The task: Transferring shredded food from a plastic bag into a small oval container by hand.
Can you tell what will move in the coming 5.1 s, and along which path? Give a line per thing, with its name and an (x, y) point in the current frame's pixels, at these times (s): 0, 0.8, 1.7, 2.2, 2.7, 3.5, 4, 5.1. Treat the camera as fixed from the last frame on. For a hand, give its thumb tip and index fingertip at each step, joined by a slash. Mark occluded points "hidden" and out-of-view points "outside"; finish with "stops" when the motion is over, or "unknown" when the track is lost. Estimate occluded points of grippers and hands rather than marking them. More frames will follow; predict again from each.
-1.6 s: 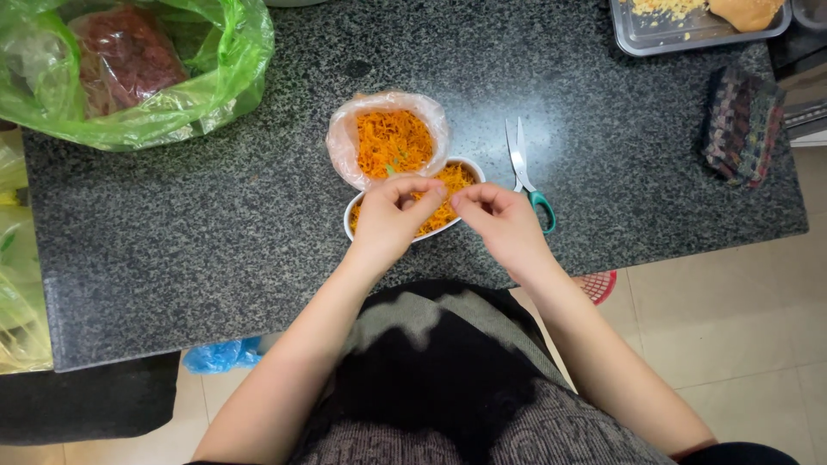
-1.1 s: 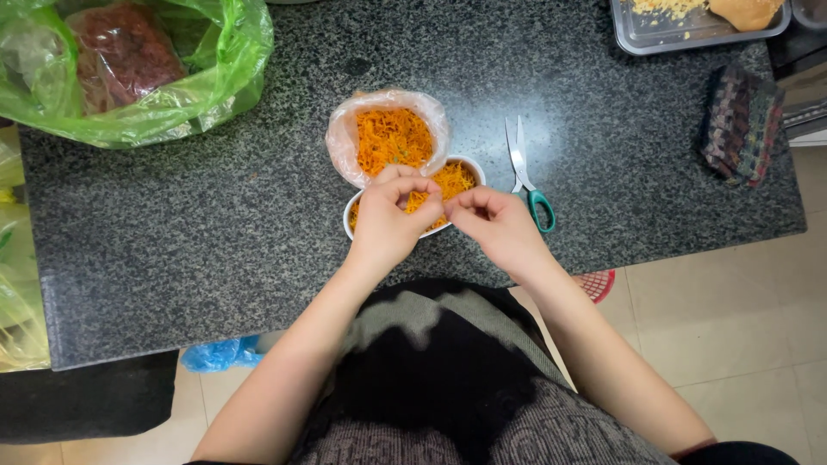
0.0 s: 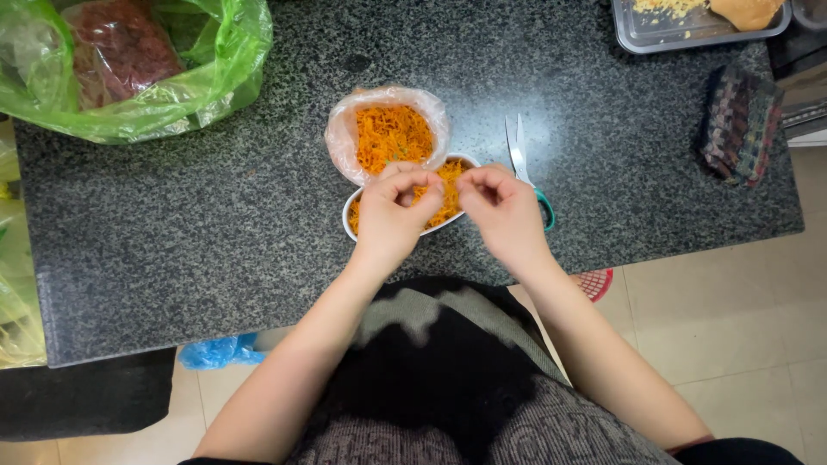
pinch of orange shredded food: (447, 187) (442, 183) (455, 189) (469, 176) (457, 186) hidden hidden hidden
pinch of orange shredded food: hidden hidden hidden hidden hidden (377, 109) (408, 116) (430, 167)
left hand: (437, 192)/(439, 185) (428, 185)/(427, 184) (418, 186)/(418, 195) (408, 175)/(399, 191) (431, 209)/(424, 213) (372, 152)/(367, 135) (388, 158)/(388, 149) (422, 182)/(421, 178)
right hand: (459, 189)/(455, 186) (462, 187)/(457, 188) (455, 193)/(459, 184) (473, 184)/(476, 183) (465, 189)/(474, 187) (377, 115)/(385, 115) (409, 101)/(423, 123) (433, 169)/(431, 168)

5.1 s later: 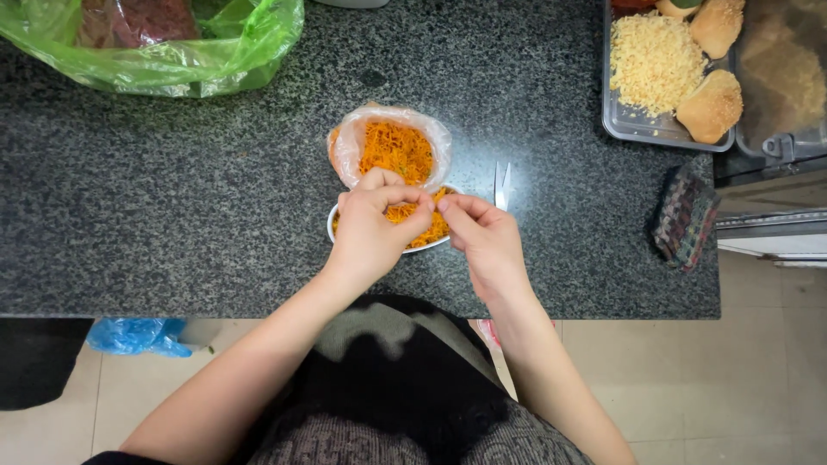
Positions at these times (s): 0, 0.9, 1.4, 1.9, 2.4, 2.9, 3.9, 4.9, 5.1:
left hand: (427, 211)/(427, 207) (421, 199)/(421, 196) (385, 174)/(388, 167) (361, 162)/(371, 157) (417, 215)/(411, 205) (432, 216)/(429, 212) (400, 221)/(395, 217) (375, 133)/(368, 133) (371, 137)/(365, 138)

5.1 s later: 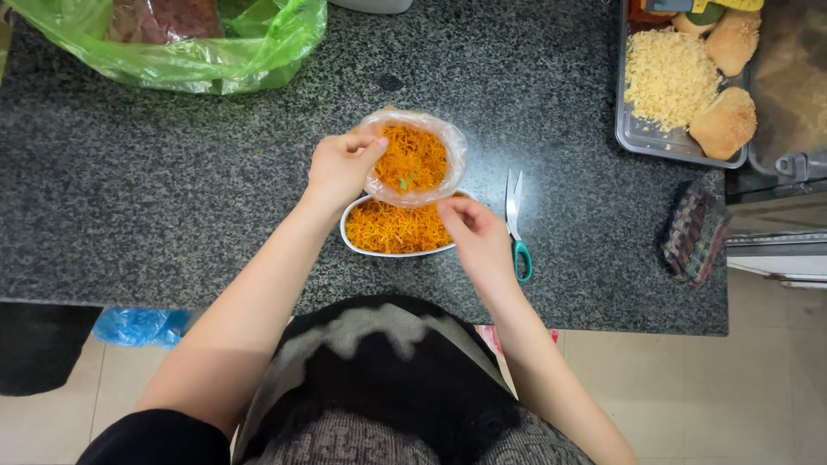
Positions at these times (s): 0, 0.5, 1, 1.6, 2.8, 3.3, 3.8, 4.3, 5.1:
pinch of orange shredded food: hidden (397, 151) (418, 160) (427, 190) (447, 215) (437, 198) (442, 208) (444, 209) (436, 207)
left hand: (387, 148)/(381, 149) (385, 145)/(380, 144) (389, 163)/(380, 158) (407, 183)/(407, 179) (439, 228)/(438, 222) (426, 212)/(425, 206) (438, 219)/(432, 214) (436, 222)/(432, 214) (430, 219)/(427, 214)
right hand: (441, 209)/(438, 206) (401, 162)/(402, 155) (416, 180)/(417, 173) (434, 198)/(432, 192) (454, 218)/(456, 228) (465, 213)/(461, 217) (445, 214)/(445, 209) (458, 214)/(465, 222) (440, 212)/(442, 205)

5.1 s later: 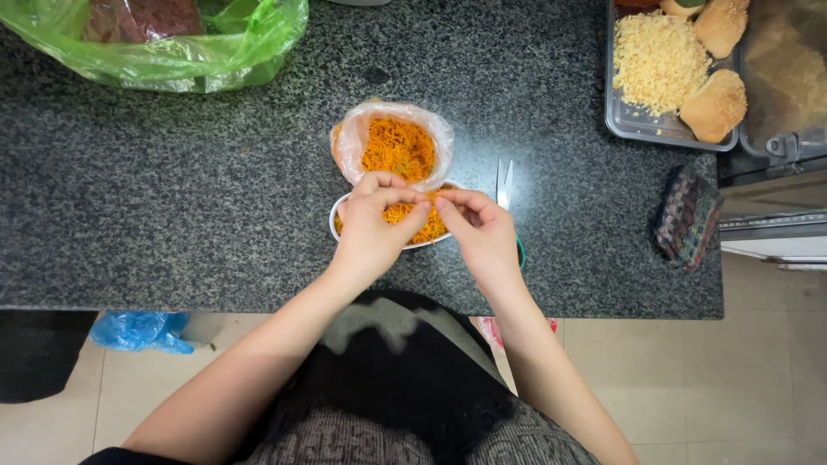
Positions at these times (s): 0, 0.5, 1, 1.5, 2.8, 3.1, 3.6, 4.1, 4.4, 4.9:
pinch of orange shredded food: (432, 196) (430, 205) (425, 215) hidden hidden hidden hidden hidden hidden hidden
left hand: (426, 209)/(423, 204) (424, 215)/(420, 209) (419, 223)/(417, 217) (404, 215)/(405, 213) (393, 221)/(381, 214) (392, 194)/(387, 189) (396, 183)/(391, 179) (397, 185)/(390, 184) stops
right hand: (435, 202)/(438, 194) (436, 213)/(437, 207) (425, 220)/(427, 217) (441, 214)/(432, 206) (417, 190)/(425, 184) (411, 187)/(416, 183) (462, 222)/(462, 222) (408, 189)/(419, 183) (412, 187)/(422, 185) (431, 191)/(437, 189)

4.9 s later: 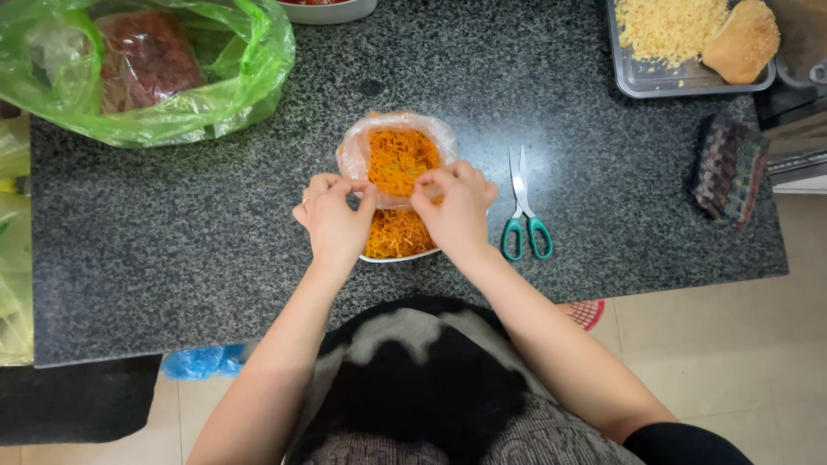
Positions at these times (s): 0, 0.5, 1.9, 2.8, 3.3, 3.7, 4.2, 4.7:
left hand: (375, 190)/(368, 192) (397, 200)/(389, 189) (405, 212)/(402, 204) (398, 227)/(402, 221) (381, 194)/(374, 174) (387, 192)/(378, 186) (383, 184)/(376, 184) (359, 166)/(355, 171)
right hand: (415, 191)/(421, 188) (417, 194)/(421, 193) (416, 212)/(415, 202) (439, 211)/(438, 206) (422, 196)/(423, 191) (402, 193)/(416, 184) (416, 177)/(420, 179) (442, 167)/(443, 167)

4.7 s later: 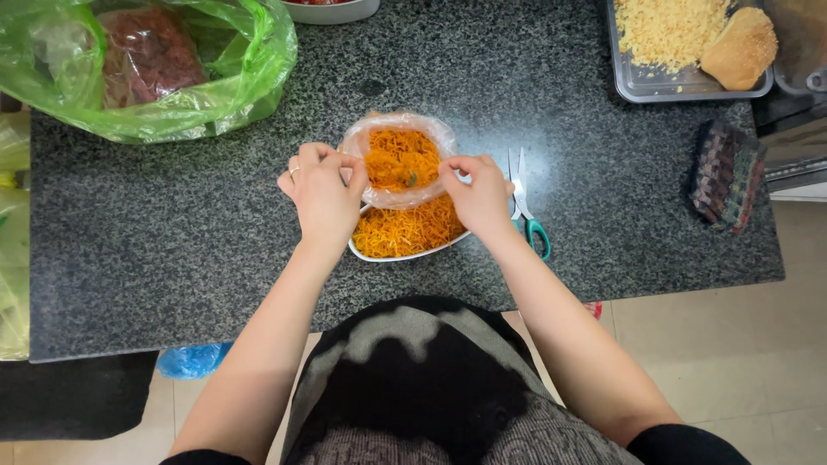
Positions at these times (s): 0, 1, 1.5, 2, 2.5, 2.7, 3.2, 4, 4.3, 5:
pinch of orange shredded food: hidden (407, 179) (401, 178) (398, 193) (396, 194) (399, 192) (404, 194) (406, 206) (403, 206) (396, 200)
left hand: (359, 167)/(354, 173) (395, 184)/(391, 181) (383, 186)/(382, 179) (390, 196)/(390, 190) (387, 185)/(385, 195) (389, 189)/(391, 199) (399, 194)/(402, 193) (402, 212)/(402, 207) (400, 215)/(403, 211) (393, 208)/(393, 201)
right hand: (441, 170)/(442, 171) (415, 186)/(417, 179) (422, 174)/(429, 171) (408, 204)/(406, 193) (410, 210)/(414, 195) (411, 206)/(409, 194) (410, 207)/(413, 196) (411, 212)/(410, 204) (407, 214)/(407, 209) (450, 203)/(449, 200)

